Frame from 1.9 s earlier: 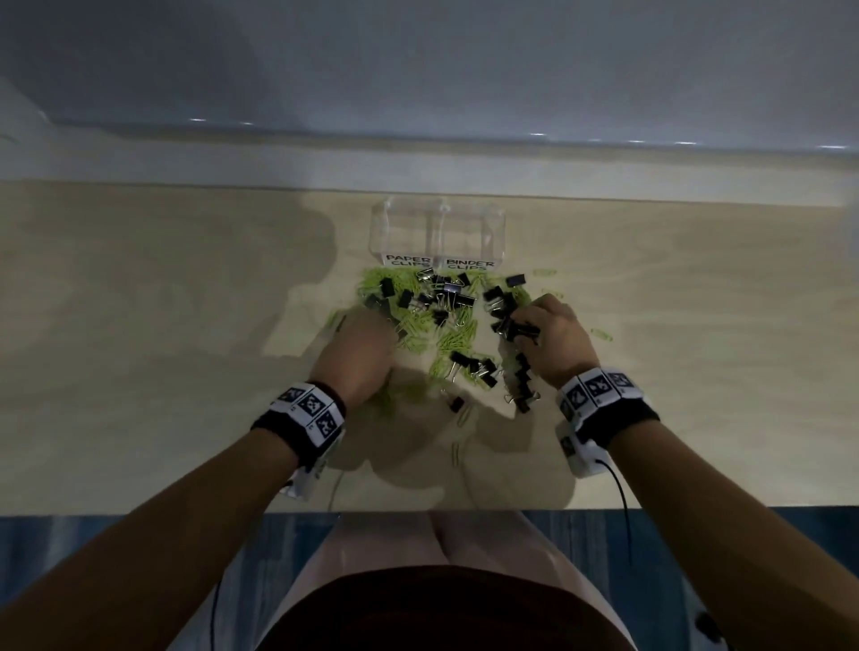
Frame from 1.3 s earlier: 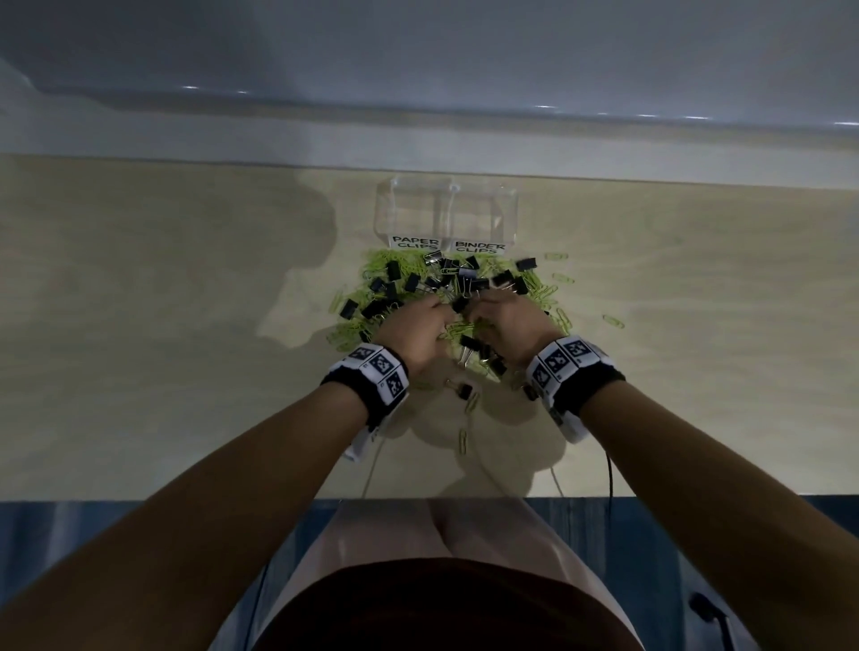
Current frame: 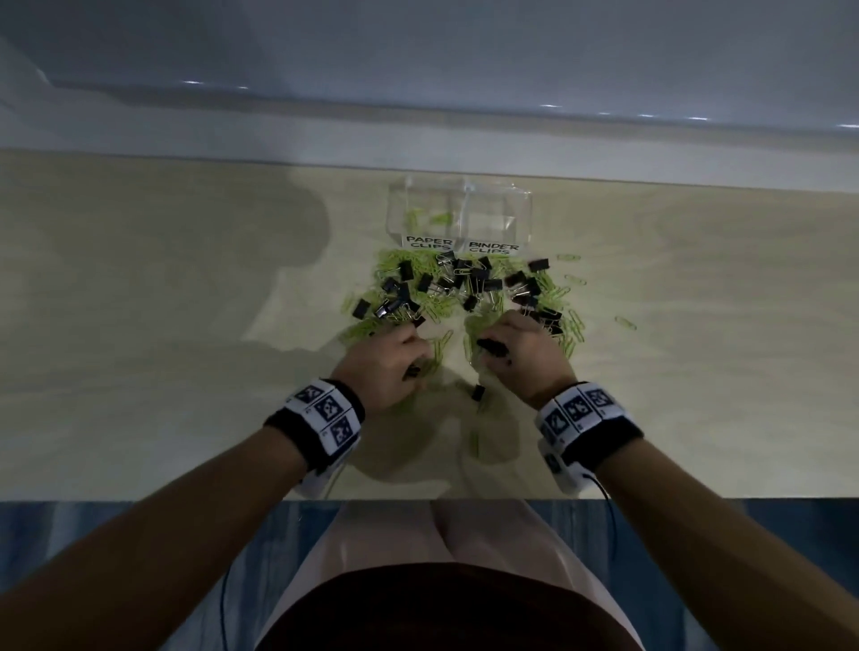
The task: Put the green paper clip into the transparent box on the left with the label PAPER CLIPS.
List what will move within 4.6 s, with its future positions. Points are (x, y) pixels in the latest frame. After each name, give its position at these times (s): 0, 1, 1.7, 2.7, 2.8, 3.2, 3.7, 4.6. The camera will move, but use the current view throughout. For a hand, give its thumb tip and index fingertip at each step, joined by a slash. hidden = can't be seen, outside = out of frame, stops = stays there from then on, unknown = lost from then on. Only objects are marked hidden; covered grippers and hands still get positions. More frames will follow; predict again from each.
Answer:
bunch of green paper clips: hidden hidden hidden hidden hidden (424, 275) (407, 272) (436, 205)
left hand: (417, 383)/(423, 363) (450, 327)/(446, 311) (429, 209)/(425, 205) (370, 279)/(368, 270) (360, 274)/(362, 262) (413, 269)/(406, 262) (388, 280)/(388, 243) (426, 203)/(422, 195)
right hand: (490, 357)/(482, 340) (483, 334)/(478, 329) (466, 200)/(467, 200) (495, 291)/(490, 280) (508, 295)/(501, 284) (441, 303)/(440, 302) (439, 293)/(420, 262) (459, 222)/(462, 216)

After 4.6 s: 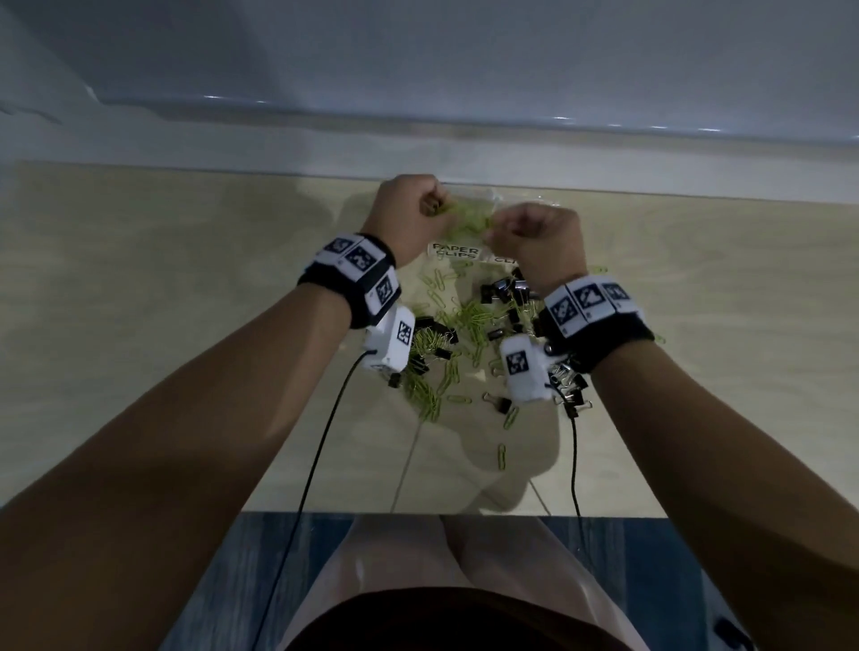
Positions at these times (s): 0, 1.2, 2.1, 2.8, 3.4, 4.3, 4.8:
left hand: (457, 216)/(452, 208) (462, 340)/(453, 295) (458, 224)/(449, 208) (402, 349)/(406, 330) (395, 361)/(384, 351) (381, 378)/(385, 364) (356, 361)/(361, 342)
right hand: (490, 235)/(493, 229) (479, 323)/(465, 302) (478, 210)/(479, 195) (455, 362)/(451, 353) (438, 328)/(446, 318) (474, 355)/(465, 342) (492, 341)/(481, 338)

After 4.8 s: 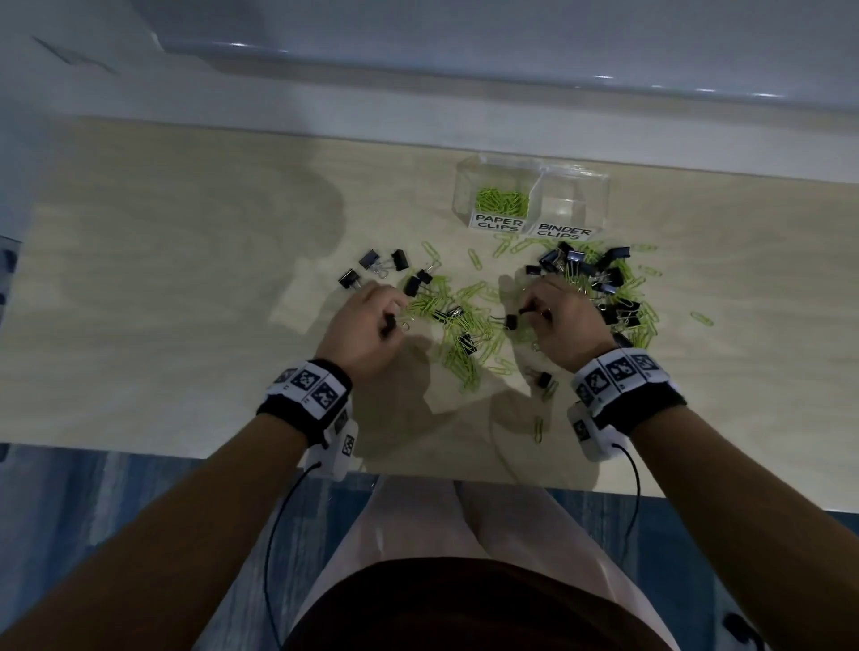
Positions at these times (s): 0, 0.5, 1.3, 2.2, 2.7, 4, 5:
left hand: (399, 326)/(405, 307) (431, 328)/(428, 316) (426, 345)/(425, 335) (505, 195)/(509, 173) (471, 308)/(477, 272) (498, 327)/(499, 321) (404, 315)/(405, 292)
right hand: (535, 313)/(525, 310) (470, 321)/(447, 308) (498, 351)/(502, 317) (490, 338)/(481, 324) (501, 329)/(501, 323) (553, 193)/(557, 187) (480, 297)/(481, 291)

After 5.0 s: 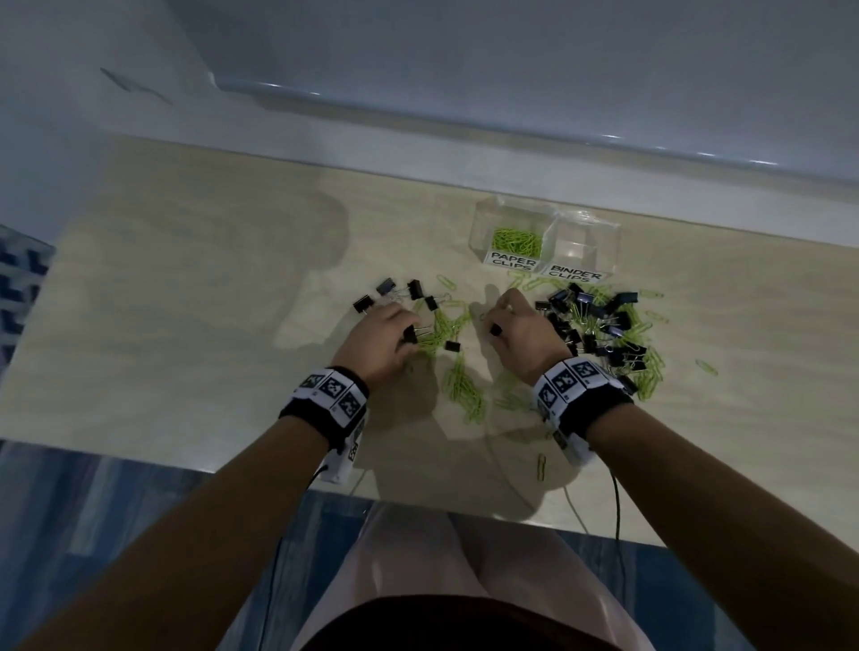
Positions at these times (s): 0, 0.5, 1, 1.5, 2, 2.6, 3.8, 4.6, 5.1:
black binder clip: (452, 346) (452, 346) (452, 346) (452, 346) (452, 346) hidden (448, 316) (424, 281) (424, 281)
bunch of green paper clips: (443, 329) (443, 329) (443, 329) (439, 326) (463, 333) (532, 221) hidden hidden hidden
bunch of green paper clips: hidden hidden hidden hidden hidden hidden (469, 387) (469, 387) (483, 355)
left hand: (416, 343)/(417, 321) (385, 318)/(388, 298) (426, 290)/(429, 278) (429, 332)/(421, 317) (449, 336)/(452, 328) (523, 220)/(525, 206) (457, 316)/(461, 299) (458, 351)/(459, 319) (472, 359)/(475, 345)
right hand: (490, 331)/(492, 325) (494, 316)/(487, 309) (503, 330)/(499, 319) (468, 318)/(434, 295) (493, 334)/(489, 333) (545, 231)/(538, 218) (608, 350)/(603, 337) (509, 360)/(489, 324) (507, 370)/(492, 350)

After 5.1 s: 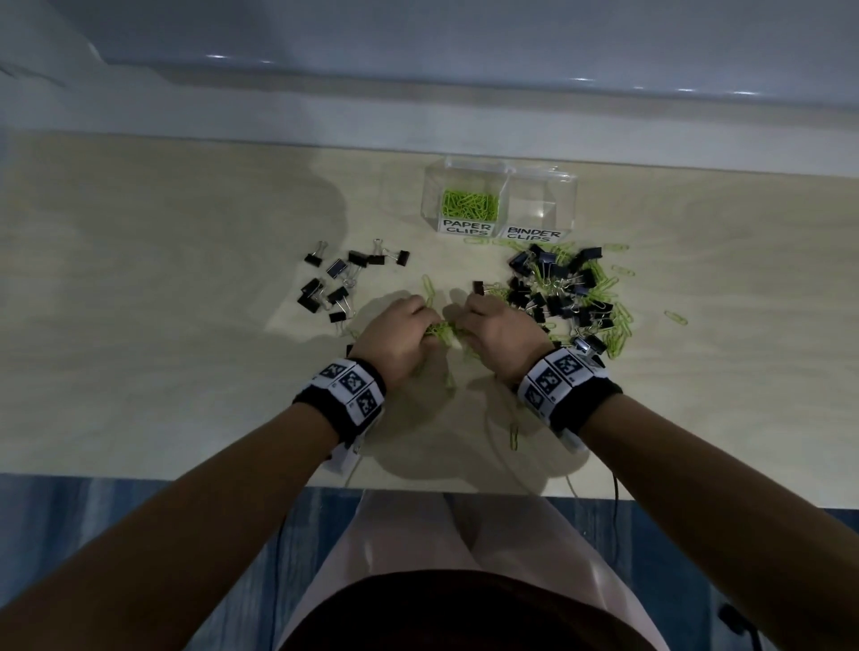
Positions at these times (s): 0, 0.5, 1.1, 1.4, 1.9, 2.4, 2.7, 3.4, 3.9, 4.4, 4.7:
bunch of green paper clips: (444, 330) (469, 230) hidden hidden hidden hidden hidden hidden hidden hidden hidden
bunch of green paper clips: hidden hidden (466, 333) (466, 333) (459, 323) (461, 313) (477, 206) hidden hidden hidden hidden
left hand: (433, 335)/(436, 320) (460, 229)/(463, 221) (435, 301)/(443, 263) (371, 336)/(388, 300) (420, 355)/(442, 305) (431, 321)/(433, 315) (467, 226)/(463, 219) (359, 355)/(347, 347) (404, 371)/(405, 323) (500, 374)/(505, 352) (524, 394)/(522, 373)
right hand: (471, 343)/(454, 323) (501, 248)/(500, 246) (493, 355)/(475, 316) (487, 345)/(471, 311) (473, 348)/(464, 304) (481, 317)/(475, 314) (500, 214)/(500, 205) (394, 344)/(374, 331) (481, 340)/(459, 325) (567, 378)/(549, 368) (549, 372)/(551, 357)

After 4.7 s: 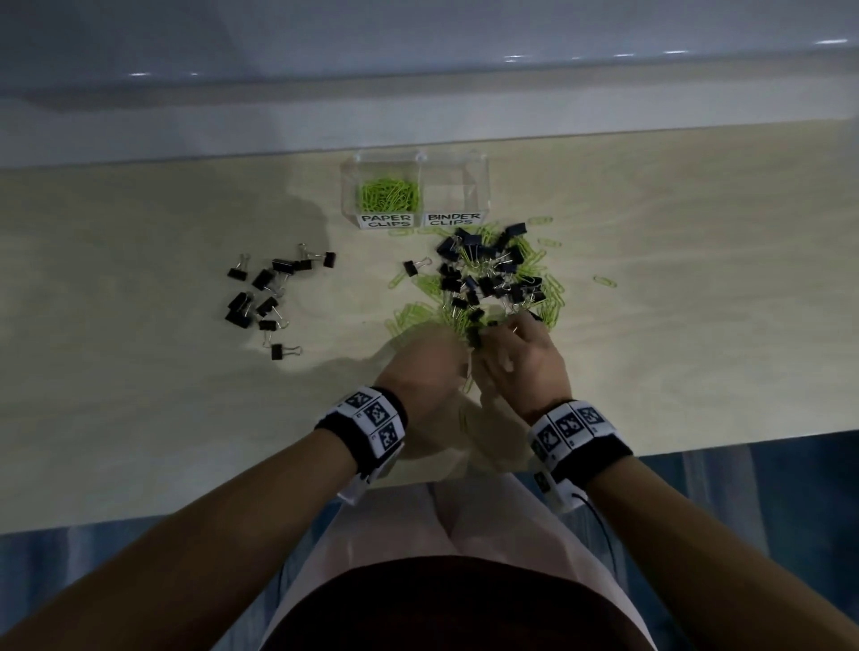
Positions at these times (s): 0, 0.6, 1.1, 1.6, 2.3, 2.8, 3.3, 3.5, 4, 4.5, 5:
bunch of green paper clips: hidden hidden hidden hidden hidden hidden (442, 323) (445, 321) (449, 313) (393, 182) hidden
left hand: (465, 378)/(462, 357) (457, 291)/(462, 274) (470, 288)/(479, 272) (508, 344)/(517, 318) (510, 330)/(520, 307) (487, 324)/(486, 319) (445, 356)/(403, 307) (443, 348)/(420, 305) (420, 317)/(429, 304) (383, 173)/(379, 162) (409, 266)/(421, 247)
right hand: (486, 353)/(487, 338) (484, 344)/(483, 353) (583, 312)/(585, 304) (520, 348)/(515, 311) (582, 349)/(573, 329) (572, 354)/(564, 342) (496, 339)/(496, 336) (451, 350)/(466, 305) (479, 325)/(475, 314) (418, 193)/(417, 189) (450, 266)/(435, 258)

